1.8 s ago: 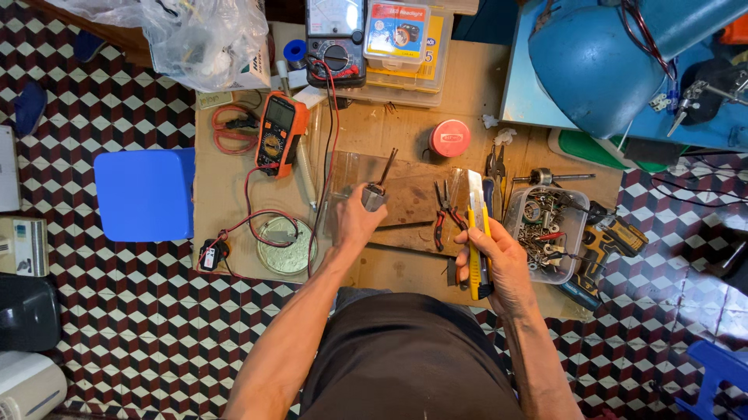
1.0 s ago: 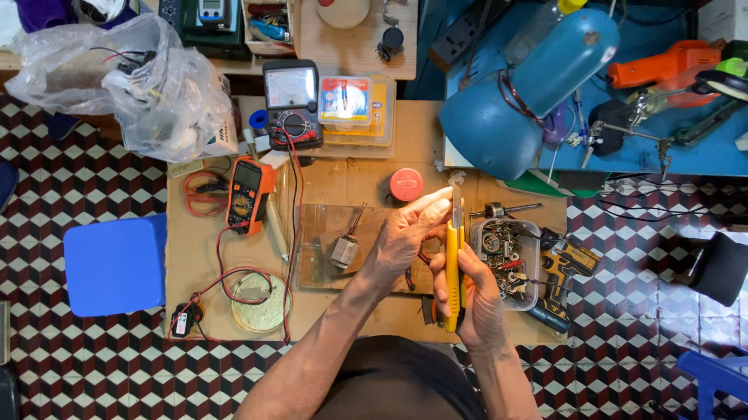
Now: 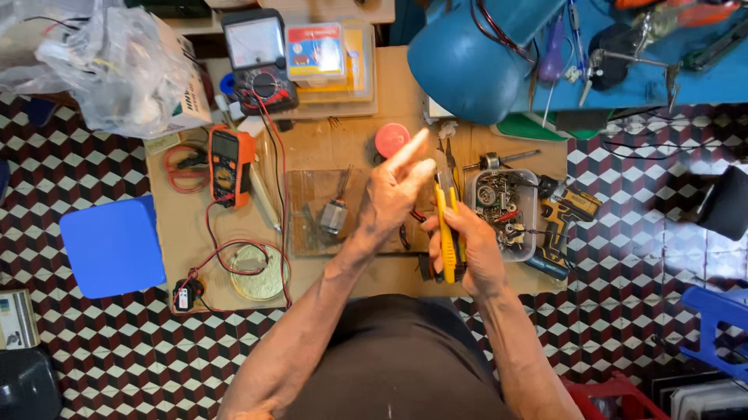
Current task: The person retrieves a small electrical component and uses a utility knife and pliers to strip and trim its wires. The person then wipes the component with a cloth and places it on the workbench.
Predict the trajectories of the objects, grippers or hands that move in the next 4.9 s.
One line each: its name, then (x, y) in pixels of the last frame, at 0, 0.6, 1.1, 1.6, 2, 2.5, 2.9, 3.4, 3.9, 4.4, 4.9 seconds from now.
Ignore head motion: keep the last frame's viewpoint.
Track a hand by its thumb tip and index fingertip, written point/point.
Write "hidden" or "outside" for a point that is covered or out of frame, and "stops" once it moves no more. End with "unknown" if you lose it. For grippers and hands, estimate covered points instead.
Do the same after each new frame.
yellow utility knife: (448, 228) (489, 247) (511, 222) (491, 217) stops
left hand: (431, 168)/(426, 138) (405, 243)/(411, 240) (381, 237)/(388, 242) (378, 258)/(380, 249) (368, 281)/(365, 267) (365, 303)/(362, 286) (356, 306)/(354, 291) (345, 293)/(343, 278) (386, 276)/(385, 259) (412, 283)/(403, 267) (449, 261)/(445, 259)
right hand: (457, 216)/(439, 211) (491, 243)/(487, 240) (503, 234)/(529, 221) (522, 217)/(529, 207) (434, 268)/(451, 257) (442, 274)/(453, 268) (440, 268)/(442, 266) (442, 274)/(457, 258) (504, 266)/(509, 257) (484, 247)/(500, 241) (521, 242)/(517, 245)

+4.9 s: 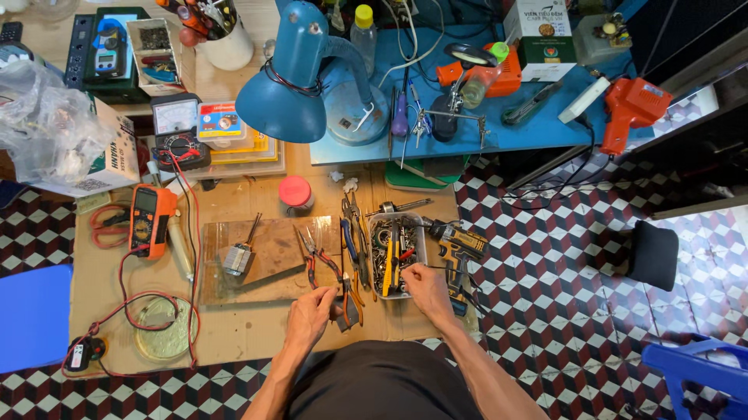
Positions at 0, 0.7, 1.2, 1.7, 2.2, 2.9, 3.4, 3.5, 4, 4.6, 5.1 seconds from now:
green utility knife: (532, 104) (541, 103) (489, 214) (330, 266) (311, 242) (318, 232) (320, 239) (321, 240) (316, 238) stops
left hand: (332, 290)/(335, 292) (320, 319)/(322, 319) (384, 261)/(398, 264) (304, 223)/(321, 227) (296, 202)/(311, 204) (303, 196)/(312, 212) (307, 202)/(319, 213) (309, 205)/(320, 216) (304, 203)/(315, 210) (300, 202)/(311, 208) (284, 190)/(311, 206)
right hand: (404, 271)/(404, 276) (509, 111)/(536, 118) (495, 251)/(484, 238) (337, 289)/(335, 288) (309, 233)/(306, 237) (299, 224)/(310, 242) (319, 219)/(314, 245) (320, 221)/(314, 244) (314, 221)/(311, 238) (302, 242)/(310, 239) (300, 239)/(307, 236)

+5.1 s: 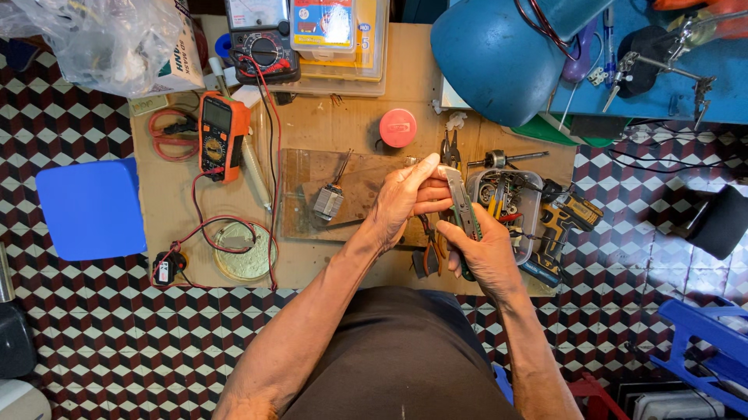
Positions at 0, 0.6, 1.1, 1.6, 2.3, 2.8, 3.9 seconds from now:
green utility knife: (464, 219) (459, 224) (506, 233) (521, 235) (472, 222) (472, 225) (447, 239)
larger crumpled white tissue: (456, 120) (456, 120) (460, 119) (465, 117) (452, 187) (416, 186) (431, 182)
left hand: (430, 157)/(451, 176) (409, 150)/(445, 163) (449, 141)/(445, 130) (478, 114)/(462, 112) (447, 199)/(441, 199) (414, 190)/(417, 177) (431, 189)/(446, 177)
right hand: (443, 224)/(443, 215) (455, 213)/(449, 230) (492, 223)/(498, 214) (510, 244)/(519, 240) (457, 232)/(464, 223) (459, 223)/(447, 231) (451, 225)/(435, 243)

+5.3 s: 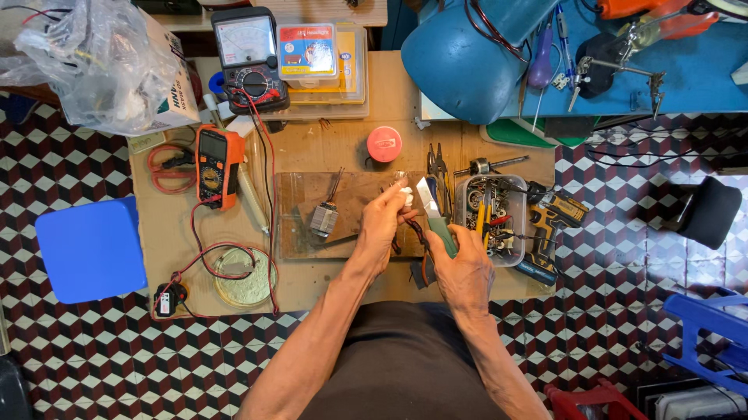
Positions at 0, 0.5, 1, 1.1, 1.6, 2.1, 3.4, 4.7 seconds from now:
green utility knife: (437, 222) (436, 225) (436, 233) (436, 233) (437, 230) (444, 235) (477, 240) (448, 231)
larger crumpled white tissue: (406, 196) (420, 187) (418, 176) (417, 173) (410, 168) (430, 186) (463, 185) (427, 190)
left hand: (403, 192)/(406, 180) (423, 193)/(414, 180) (423, 179)/(424, 194) (423, 174)/(423, 194) (413, 174)/(420, 183) (426, 193)/(421, 167) (473, 188)/(473, 191) (433, 194)/(442, 201)
right hand: (429, 235)/(450, 226) (428, 237)/(445, 229) (426, 243)/(445, 232) (425, 243)/(444, 232) (429, 241)/(446, 234) (434, 242)/(450, 235) (468, 255)/(486, 252) (442, 241)/(455, 233)

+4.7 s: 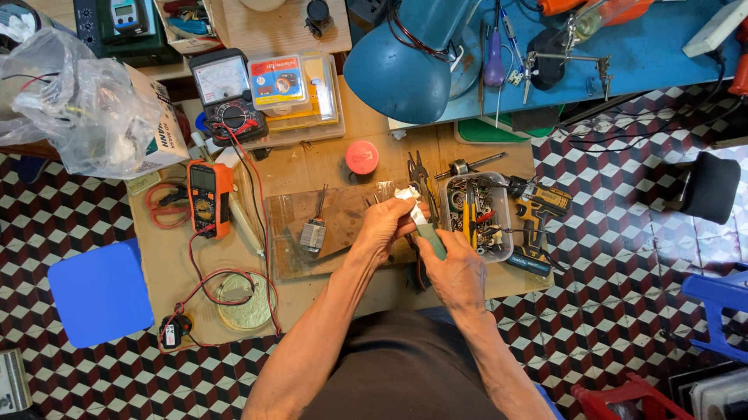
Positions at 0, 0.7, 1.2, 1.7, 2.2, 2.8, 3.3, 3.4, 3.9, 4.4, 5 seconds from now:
green utility knife: (427, 231) (426, 231) (460, 212) (442, 201) (450, 195) (451, 199) (446, 204) (451, 202) (459, 191) (425, 212) (432, 222)
larger crumpled white tissue: (406, 195) (403, 195) (414, 202) (422, 206) (426, 210) (432, 207) (435, 211) (438, 209) (445, 196) (425, 208) (389, 212)
left hand: (411, 198)/(421, 204) (412, 199)/(412, 208) (412, 207)/(412, 207) (423, 217)/(416, 212) (424, 218)/(432, 208) (430, 228)/(430, 213) (424, 216)/(436, 214) (424, 221)/(438, 214) (417, 232)/(436, 217) (416, 213)/(422, 215) (384, 203)/(393, 215)
right hand: (421, 241)/(435, 232) (423, 242)/(438, 231) (447, 217)/(445, 225) (432, 205)/(428, 210) (430, 209)/(431, 204) (439, 202)/(433, 212) (433, 217)/(433, 212) (436, 214)/(437, 212) (447, 195)/(440, 205) (424, 215)/(430, 206) (418, 230)/(419, 230)

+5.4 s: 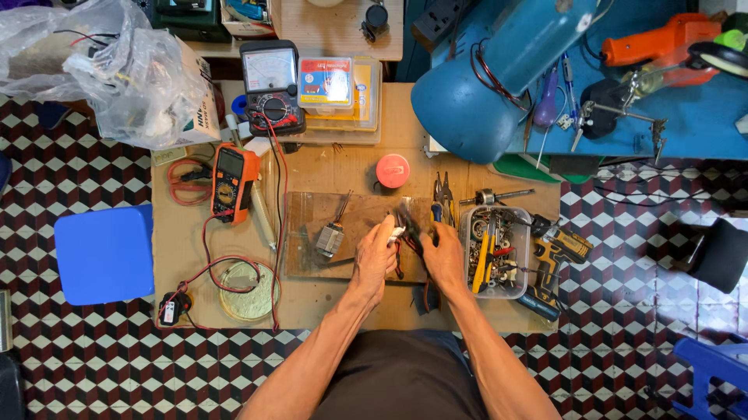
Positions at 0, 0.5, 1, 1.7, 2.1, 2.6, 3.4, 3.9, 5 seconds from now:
larger crumpled white tissue: (396, 233) (384, 270) (335, 252) (353, 251) (352, 256) (383, 250) (386, 281) hidden hidden
smaller crumpled white tissue: (429, 152) (423, 182) (417, 211) (367, 248) (357, 252) (391, 248) (389, 278) hidden hidden
left hand: (389, 222)/(397, 235) (370, 259)/(382, 282) (326, 239)/(340, 248) (341, 248)/(356, 232) (349, 272)/(357, 263) (366, 265)/(374, 248) (384, 289)/(402, 284) (413, 295)/(424, 298) (401, 297)/(414, 277)
right hand: (425, 232)/(436, 221) (430, 155)/(435, 151) (425, 210)/(419, 202) (372, 255)/(375, 244) (365, 257)/(370, 249) (400, 250)/(389, 234) (394, 280)/(378, 269) (411, 303)/(430, 260) (412, 266)/(402, 261)

